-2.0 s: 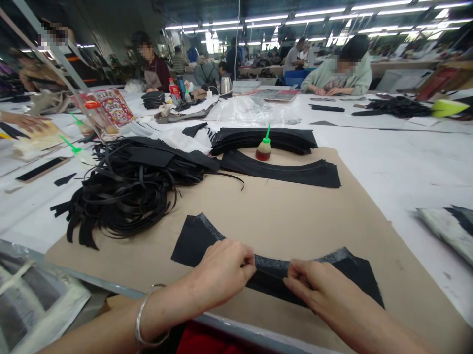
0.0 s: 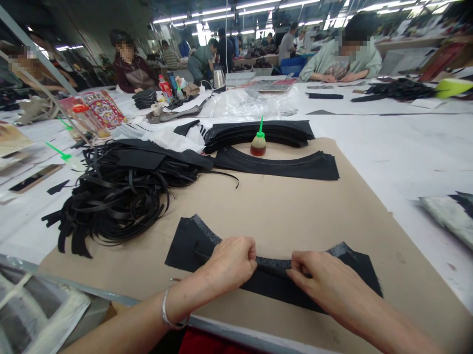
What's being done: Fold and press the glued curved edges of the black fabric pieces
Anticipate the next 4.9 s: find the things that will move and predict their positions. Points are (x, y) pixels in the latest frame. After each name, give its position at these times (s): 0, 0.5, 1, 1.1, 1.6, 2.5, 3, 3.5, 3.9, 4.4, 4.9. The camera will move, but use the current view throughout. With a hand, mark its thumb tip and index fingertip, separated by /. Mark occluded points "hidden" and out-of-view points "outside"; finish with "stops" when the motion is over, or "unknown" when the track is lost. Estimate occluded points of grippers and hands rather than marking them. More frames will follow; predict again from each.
thin black strip: (273, 270) (271, 270) (271, 268) (270, 266) (276, 268) (257, 262) (258, 263) (263, 262) (261, 263) (249, 266) (260, 265)
left hand: (248, 262)/(254, 265) (248, 260)/(253, 264) (249, 260)/(252, 253) (249, 261)/(251, 252) (263, 272)/(276, 275) (265, 286)/(300, 272) (273, 284)/(301, 273) (278, 280)/(301, 273) (279, 279)/(301, 274) (295, 284)/(300, 269) (223, 247)/(230, 244)
right hand: (297, 267)/(302, 283) (293, 267)/(300, 282) (293, 266)/(299, 279) (294, 266)/(298, 279) (291, 265)/(295, 272) (329, 264)/(331, 272) (326, 265)/(335, 266) (352, 260)/(348, 266) (348, 258)/(352, 261) unknown

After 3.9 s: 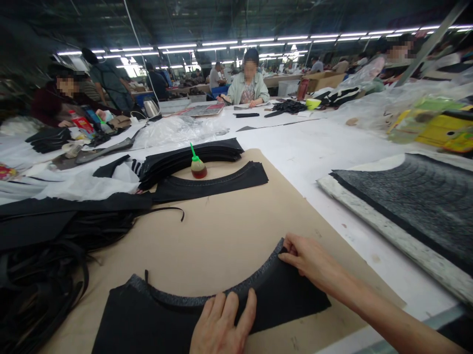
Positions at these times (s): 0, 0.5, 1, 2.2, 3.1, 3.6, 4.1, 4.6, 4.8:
thin black strip: (216, 300) (202, 314) (210, 308) (183, 314) (159, 309) (147, 304) stops
left hand: (235, 310)/(253, 291) (247, 309)/(248, 289) (164, 308)/(172, 300) (164, 301)/(156, 299) (137, 294)/(137, 289) (126, 293)/(130, 290) (128, 290)/(126, 289) (118, 308)/(137, 290) (105, 303)/(126, 291)

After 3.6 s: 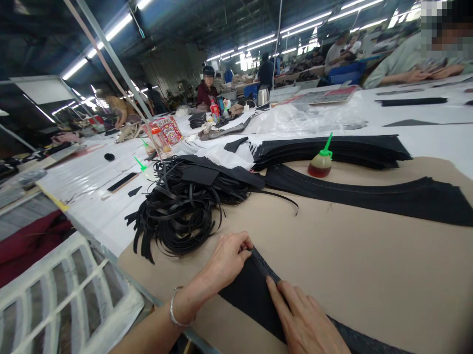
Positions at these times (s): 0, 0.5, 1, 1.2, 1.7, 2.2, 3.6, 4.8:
curved black fabric piece: (275, 317) (275, 317) (275, 317) (275, 317) (262, 313) (252, 303) (232, 291) outside
left hand: (249, 254)/(253, 254) (250, 252)/(250, 251) (246, 262)/(259, 258) (238, 252)/(252, 253) (249, 251)/(253, 252) (245, 248)/(252, 255) (228, 260)/(246, 251) (260, 271)/(273, 284)
right hand: (298, 315)/(269, 280) (299, 317)/(269, 283) (295, 315)/(269, 283) (290, 305)/(269, 280) (262, 265)/(259, 262) (267, 276)/(254, 263) (258, 268)/(244, 243) (287, 293)/(279, 288)

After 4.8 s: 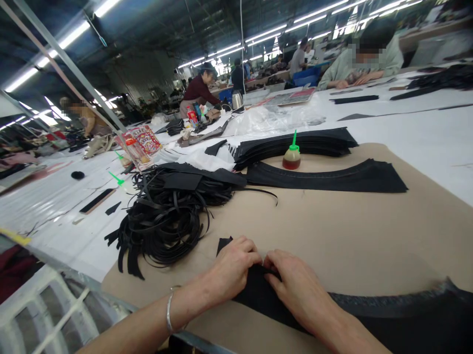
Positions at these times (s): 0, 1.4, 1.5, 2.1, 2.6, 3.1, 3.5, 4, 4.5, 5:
curved black fabric piece: (290, 317) (310, 327) (312, 328) (330, 332) (347, 341) (344, 349) (337, 349) (342, 349) (353, 352) outside
left hand: (249, 261)/(261, 270) (257, 285)/(281, 278) (259, 289)/(284, 280) (266, 301)/(294, 286) (288, 308)/(310, 294) (291, 326)/(313, 309) (305, 315)/(324, 311) (312, 315)/(330, 318) (318, 333)/(344, 319) (319, 338)/(351, 323)
right hand: (273, 275)/(267, 273) (294, 289)/(285, 300) (295, 288)/(286, 300) (314, 299)/(305, 311) (332, 309)/(329, 325) (338, 330)/(325, 310) (335, 322)/(331, 318) (351, 323)/(339, 328) (371, 333)/(370, 351) (402, 343)/outside

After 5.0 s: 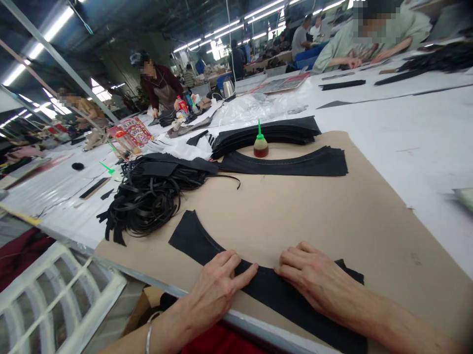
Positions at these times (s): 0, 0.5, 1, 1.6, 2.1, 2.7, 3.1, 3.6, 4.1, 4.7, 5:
curved black fabric piece: (259, 285) (264, 292) (239, 272) (242, 273) (251, 277) (253, 278) (255, 279) stops
left hand: (236, 276)/(260, 267) (248, 282)/(272, 270) (275, 287)/(293, 273) (277, 288)/(300, 275) (291, 297)/(314, 278) (294, 291)/(318, 271) (297, 288)/(320, 271) (304, 285)/(324, 272) (303, 284)/(329, 270) (309, 284)/(333, 267) (315, 283)/(340, 267)
right hand: (286, 275)/(283, 287) (294, 276)/(291, 285) (300, 277)/(302, 283) (320, 277)/(323, 287) (322, 278)/(321, 284) (339, 276)/(330, 279) (345, 277)/(336, 280) (343, 274)/(338, 277) (350, 277)/(337, 277) (362, 278)/(365, 279) (362, 277)/(366, 279)

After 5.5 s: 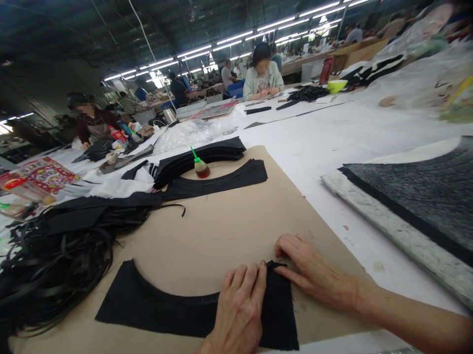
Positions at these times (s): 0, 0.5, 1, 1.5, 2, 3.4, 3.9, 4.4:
curved black fabric piece: (198, 316) (198, 316) (197, 316) (196, 316) (197, 314) (189, 308) stops
left hand: (248, 291)/(266, 263) (256, 290)/(266, 264) (255, 286)/(267, 261) (257, 285)/(270, 260) (251, 274)/(268, 259) (119, 295)/(130, 272) (130, 294)/(136, 270) (112, 280)/(109, 267)
right hand: (279, 265)/(280, 262) (279, 264)/(280, 263) (287, 274)/(276, 276) stops

